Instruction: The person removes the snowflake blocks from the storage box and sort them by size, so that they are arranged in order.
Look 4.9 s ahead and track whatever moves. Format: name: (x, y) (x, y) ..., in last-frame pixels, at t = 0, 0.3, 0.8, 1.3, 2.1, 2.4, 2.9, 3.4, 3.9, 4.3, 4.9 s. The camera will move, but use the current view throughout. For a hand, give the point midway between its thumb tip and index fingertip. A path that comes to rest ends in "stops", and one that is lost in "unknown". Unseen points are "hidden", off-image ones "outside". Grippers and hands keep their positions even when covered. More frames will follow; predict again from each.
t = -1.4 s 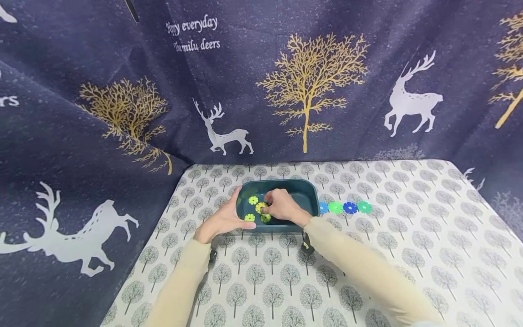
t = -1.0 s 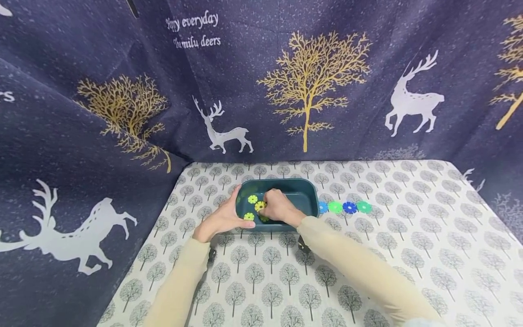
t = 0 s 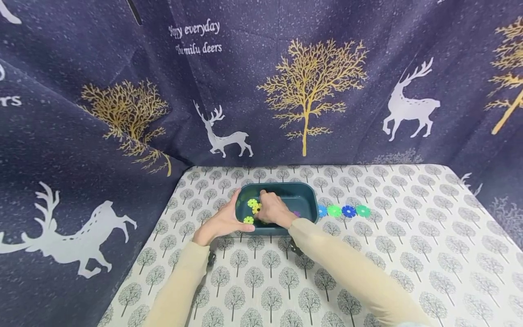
yellow snowflake block: (257, 208) (256, 208) (258, 209) (258, 209) (286, 199) (300, 198) (331, 202) (364, 202) (377, 206) stops
right hand: (256, 206) (255, 210) (254, 209) (255, 211) (283, 200) (298, 199) (329, 203) (361, 203) (374, 207) stops

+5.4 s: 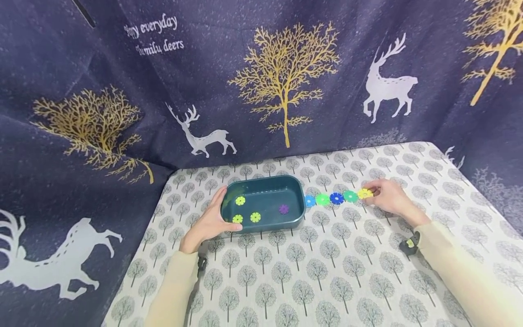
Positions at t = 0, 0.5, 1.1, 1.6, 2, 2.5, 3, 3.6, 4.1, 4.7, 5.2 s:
purple snowflake block: (284, 209) (284, 209) (284, 209) (284, 209) (281, 209) (280, 209) (278, 208) (276, 210) (275, 207) (302, 197) (339, 191)
right hand: (363, 195) (335, 188) (288, 197) (280, 208) (286, 211) (283, 211) (276, 210) (275, 214) (273, 209) (302, 201) (337, 194)

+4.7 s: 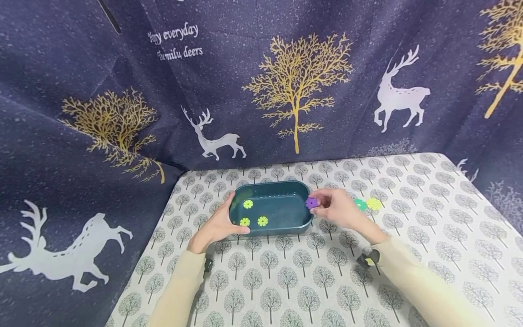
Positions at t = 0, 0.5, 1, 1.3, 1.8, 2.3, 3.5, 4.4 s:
purple snowflake block: (311, 203) (348, 197) (387, 196) (391, 199) (389, 201) stops
right hand: (311, 206) (346, 201) (384, 198) (390, 201) (387, 203) (385, 200) (274, 208) (262, 221)

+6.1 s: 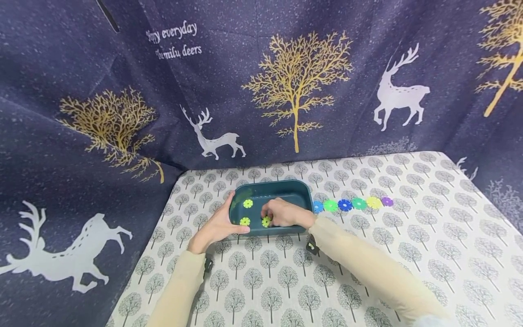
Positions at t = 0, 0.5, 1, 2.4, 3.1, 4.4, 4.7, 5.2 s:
lime snowflake block: (266, 221) (273, 218) (282, 208) (344, 189) (394, 189) (401, 201) stops
right hand: (268, 223) (271, 220) (279, 211) (342, 192) (391, 190) (396, 194) (371, 186) (316, 196)

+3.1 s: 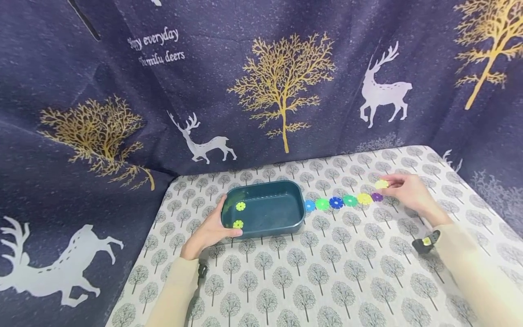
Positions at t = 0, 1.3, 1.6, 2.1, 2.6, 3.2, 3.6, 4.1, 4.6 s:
lime snowflake block: (382, 184) (389, 196) stops
right hand: (379, 185) (384, 189) (360, 183) (306, 195) (269, 205) (249, 217) (240, 221) (235, 223) (238, 225)

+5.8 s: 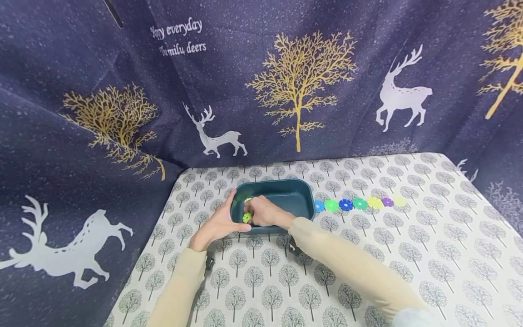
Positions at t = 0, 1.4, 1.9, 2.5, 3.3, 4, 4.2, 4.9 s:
lime snowflake block: (247, 218) (282, 202) (313, 195) (352, 192) (406, 188) (414, 197) stops
right hand: (245, 221) (280, 205) (311, 198) (350, 194) (403, 188) (412, 198) (413, 198) (407, 190)

